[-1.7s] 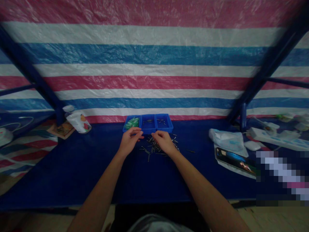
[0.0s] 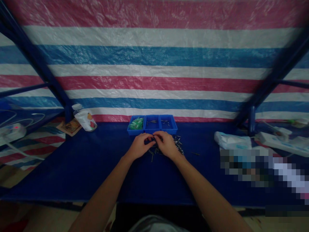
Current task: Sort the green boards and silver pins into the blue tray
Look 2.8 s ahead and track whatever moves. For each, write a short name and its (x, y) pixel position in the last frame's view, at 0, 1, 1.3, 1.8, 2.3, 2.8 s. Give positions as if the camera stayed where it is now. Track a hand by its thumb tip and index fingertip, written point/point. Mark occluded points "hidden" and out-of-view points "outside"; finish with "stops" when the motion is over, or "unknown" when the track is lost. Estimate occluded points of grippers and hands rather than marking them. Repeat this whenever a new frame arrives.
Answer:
silver pin: hidden (151, 137) (151, 137) (167, 128) (168, 125) (172, 120)
left hand: (154, 141)/(154, 138) (152, 138)/(152, 137) (152, 137)/(151, 137) (150, 135)/(149, 133) (147, 132)/(144, 133) (142, 130)/(139, 130)
right hand: (156, 136)/(152, 135) (153, 135)/(152, 140) (153, 136)/(151, 138) (166, 125)/(167, 133) (170, 124)/(169, 131) (168, 124)/(167, 129)

